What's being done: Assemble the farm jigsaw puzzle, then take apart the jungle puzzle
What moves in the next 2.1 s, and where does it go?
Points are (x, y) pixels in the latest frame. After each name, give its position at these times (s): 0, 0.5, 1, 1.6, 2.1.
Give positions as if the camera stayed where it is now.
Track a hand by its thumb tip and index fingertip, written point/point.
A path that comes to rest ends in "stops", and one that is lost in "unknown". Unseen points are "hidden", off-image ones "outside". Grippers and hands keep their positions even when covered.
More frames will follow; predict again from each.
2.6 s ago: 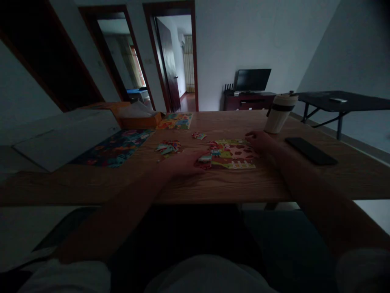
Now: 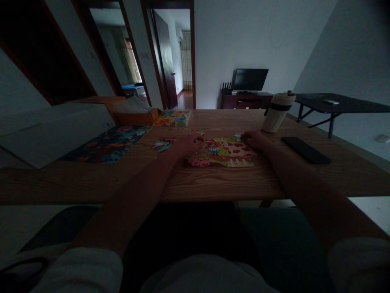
left hand: (202, 144)/(203, 142) (189, 129)/(190, 127) (171, 142)/(170, 139) (170, 141)/(169, 137) (174, 150)/(174, 139)
right hand: (247, 139)/(240, 139) (258, 132)/(255, 130) (251, 136)/(247, 136) stops

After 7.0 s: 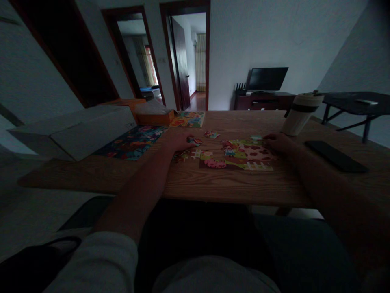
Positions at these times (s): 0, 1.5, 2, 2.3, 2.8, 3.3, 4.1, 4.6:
pale blue-green puzzle piece: hidden (182, 119) (189, 130) (189, 133) (200, 134) (220, 133) (245, 136) (241, 135)
left hand: (196, 146)/(195, 139) (177, 121)/(179, 120) (186, 131)/(184, 127) (186, 133)/(188, 126) (202, 141)/(202, 125) (212, 144)/(211, 133) (203, 143)/(204, 136) (202, 143)/(205, 138)
right hand: (265, 141)/(261, 141) (265, 141)/(262, 141) (265, 141)/(262, 141) (266, 141)/(262, 141) (249, 141)/(243, 137) (226, 134)/(226, 134) (251, 135)/(247, 134) (246, 131)/(244, 130)

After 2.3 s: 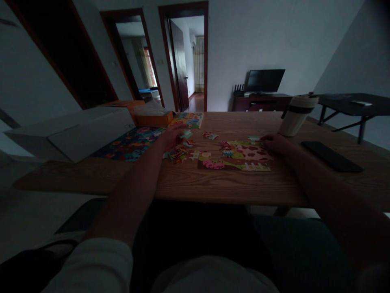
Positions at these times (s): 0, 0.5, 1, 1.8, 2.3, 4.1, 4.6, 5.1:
pale blue-green puzzle piece: (187, 134) (198, 135) (218, 134) (243, 137) (239, 136) (233, 138) stops
left hand: (185, 134)/(187, 127) (201, 142)/(200, 127) (210, 145)/(209, 134) (201, 144)/(203, 137) (201, 145)/(203, 139) (201, 143)/(202, 141) (192, 140)/(193, 137) unknown
right hand: (263, 142)/(260, 142) (246, 142)/(241, 138) (224, 135)/(224, 136) (249, 136)/(245, 135) (244, 132)/(242, 131) (232, 147)/(234, 146) (253, 131)/(249, 130) (261, 132)/(258, 132)

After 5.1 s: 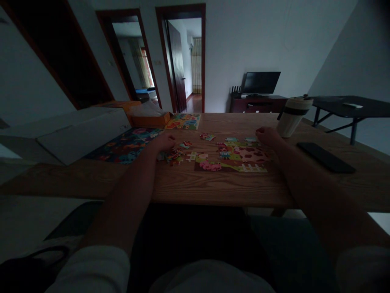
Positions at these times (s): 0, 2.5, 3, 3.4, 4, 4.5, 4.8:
blue puzzle piece with red and white stripes: hidden (167, 158) (171, 152) (190, 143) (183, 144) (183, 146) (183, 147)
right hand: (257, 134)/(255, 133) (253, 136)/(251, 135) (251, 135)/(249, 135) (219, 148)/(215, 146) (220, 145)/(220, 143) (207, 143)/(207, 138) (207, 144)/(210, 138)

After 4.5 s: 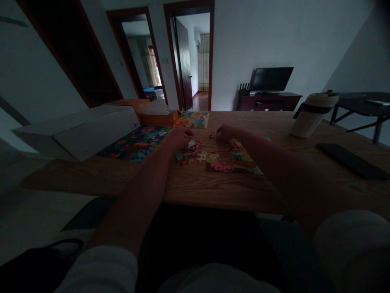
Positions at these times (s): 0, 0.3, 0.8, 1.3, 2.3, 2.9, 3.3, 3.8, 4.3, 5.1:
blue puzzle piece with red corner: (218, 136) (218, 137) (226, 137) (233, 137) (229, 138) (231, 137) stops
blue puzzle piece with red and white stripes: (191, 144) (192, 145) (193, 145) (192, 145) (192, 146) (193, 144) (212, 141) (218, 147) (241, 124) (234, 137)
left hand: (189, 139)/(192, 137) (190, 139)/(193, 137) (190, 139)/(193, 137) (191, 140)/(193, 138) (191, 141)/(193, 140) (191, 140)/(193, 139) (209, 134)/(210, 131) (219, 139)/(221, 131) (184, 140)/(186, 137) (190, 156)/(190, 150)
right hand: (216, 141)/(216, 137) (216, 143)/(219, 136) (222, 138)/(221, 129) (231, 135)/(231, 135) (234, 140)/(232, 138) (237, 134)/(235, 134) (246, 128)/(242, 127) (221, 151)/(220, 151) (247, 124)/(245, 127) (240, 134)/(239, 135)

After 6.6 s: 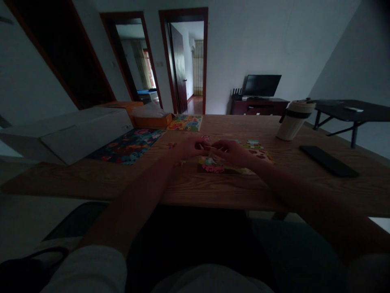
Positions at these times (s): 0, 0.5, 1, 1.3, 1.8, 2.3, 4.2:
green puzzle piece with white fence: (207, 149) (269, 169) (275, 168) (271, 170) (269, 170) (268, 171) hidden
left hand: (210, 154)/(209, 149) (201, 148)/(203, 143) (201, 148)/(201, 146) (201, 148)/(202, 146) (201, 149)/(202, 147) (201, 150)/(201, 148) (191, 151)/(193, 148)
right hand: (212, 151)/(210, 150) (272, 164)/(268, 164) (276, 173)/(275, 165) (275, 174)/(273, 168) (275, 179)/(264, 172) (272, 179)/(263, 168) (239, 145)/(239, 148)

